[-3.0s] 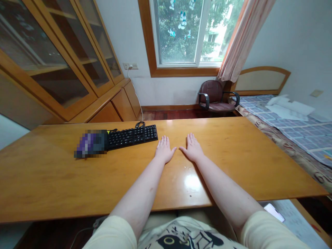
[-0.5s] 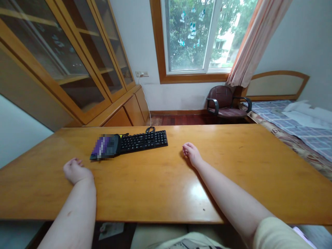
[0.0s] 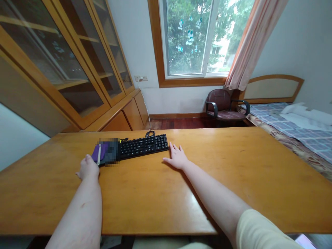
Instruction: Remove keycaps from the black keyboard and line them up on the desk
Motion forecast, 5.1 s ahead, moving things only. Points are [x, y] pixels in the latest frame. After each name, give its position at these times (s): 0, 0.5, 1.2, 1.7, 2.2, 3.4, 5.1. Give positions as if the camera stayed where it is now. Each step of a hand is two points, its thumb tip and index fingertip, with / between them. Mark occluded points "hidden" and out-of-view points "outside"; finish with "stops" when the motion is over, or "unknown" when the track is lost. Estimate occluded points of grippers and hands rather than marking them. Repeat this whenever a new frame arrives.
black keyboard: [132, 148] [144, 148] [174, 148] [190, 150] stops
gray and yellow cloth: [106, 151] [119, 152] [150, 149] [165, 150] stops
small purple cloth: [100, 151] [113, 151] [145, 147] [159, 148] stops
small white brush: [99, 154] [114, 153] [145, 148] [160, 150] [161, 152] [149, 151] [152, 149]
black wire keycap puller: hidden [123, 151] [154, 148] [169, 150] stops
right hand: [163, 159]/[169, 143] [177, 150]/[183, 143] [210, 150]/[216, 146] [230, 152]/[234, 152] [227, 153]/[234, 153] [212, 155]/[213, 149] [211, 155]/[213, 149]

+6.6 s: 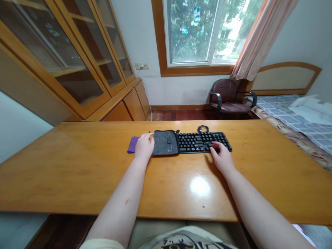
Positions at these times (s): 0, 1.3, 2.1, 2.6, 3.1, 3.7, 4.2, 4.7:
gray and yellow cloth: [165, 142] [165, 142] [165, 143] [124, 140] [109, 152] [116, 144] stops
black wire keycap puller: [170, 142] [133, 144] [135, 146] stops
left hand: [152, 139]/[153, 134] [136, 146]/[135, 144] [155, 141]/[155, 138] [114, 143]/[119, 135] [116, 149]/[110, 146] [139, 140]/[137, 138] [146, 144]/[145, 144] [151, 144]/[149, 142]

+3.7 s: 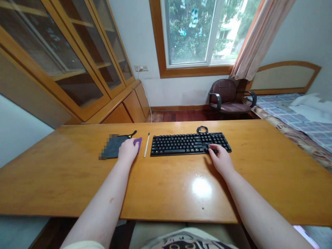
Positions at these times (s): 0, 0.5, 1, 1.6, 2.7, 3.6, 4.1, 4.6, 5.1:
gray and yellow cloth: [115, 146] [115, 146] [115, 146] [115, 146] [108, 149] [174, 158] [183, 145] [243, 138] [200, 138]
left hand: [138, 142]/[136, 140] [145, 146]/[144, 145] [150, 146]/[148, 144] [138, 147]/[137, 145] [96, 155]/[88, 153] [162, 152]/[161, 145] [172, 160]/[167, 148] [173, 160]/[167, 148] [163, 154]/[153, 145]
right hand: [210, 150]/[209, 147] [210, 149]/[209, 146] [210, 149]/[210, 147] [211, 149]/[210, 146] [210, 149]/[210, 146] [176, 157]/[177, 151] [186, 148]/[180, 144] [241, 140]/[238, 133] [196, 142]/[195, 136]

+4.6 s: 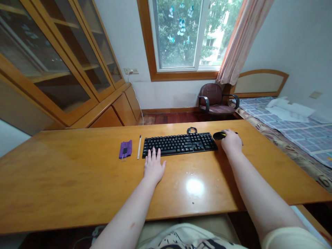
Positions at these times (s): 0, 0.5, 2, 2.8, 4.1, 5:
gray and yellow cloth: [226, 136] [189, 138] [166, 136] [149, 151] [92, 170] [100, 152]
left hand: [164, 161]/[159, 149] [155, 156]/[144, 147] [151, 156]/[141, 147] [145, 153]/[141, 147] [88, 161]/[78, 158] [123, 142]/[115, 138]
right hand: [224, 138]/[222, 133] [186, 143]/[185, 137] [171, 135]/[170, 134] [151, 149]/[149, 148] [209, 142]/[214, 138] [210, 140]/[217, 138]

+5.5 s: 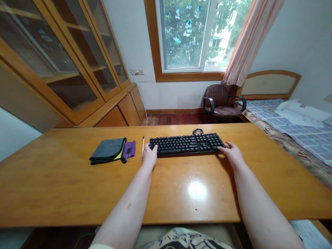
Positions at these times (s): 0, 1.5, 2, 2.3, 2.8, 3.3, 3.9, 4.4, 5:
black keyboard: [187, 145] hidden hidden hidden [174, 163] [173, 162] [174, 158] [167, 152] [186, 141]
right hand: [218, 146]/[224, 140] [175, 215]/[168, 193] [175, 147]/[178, 131] [190, 134]/[195, 117] [174, 150]/[178, 134] [173, 153]/[177, 135] [169, 174]/[170, 153] [172, 202]/[161, 180] [220, 163]/[222, 153]

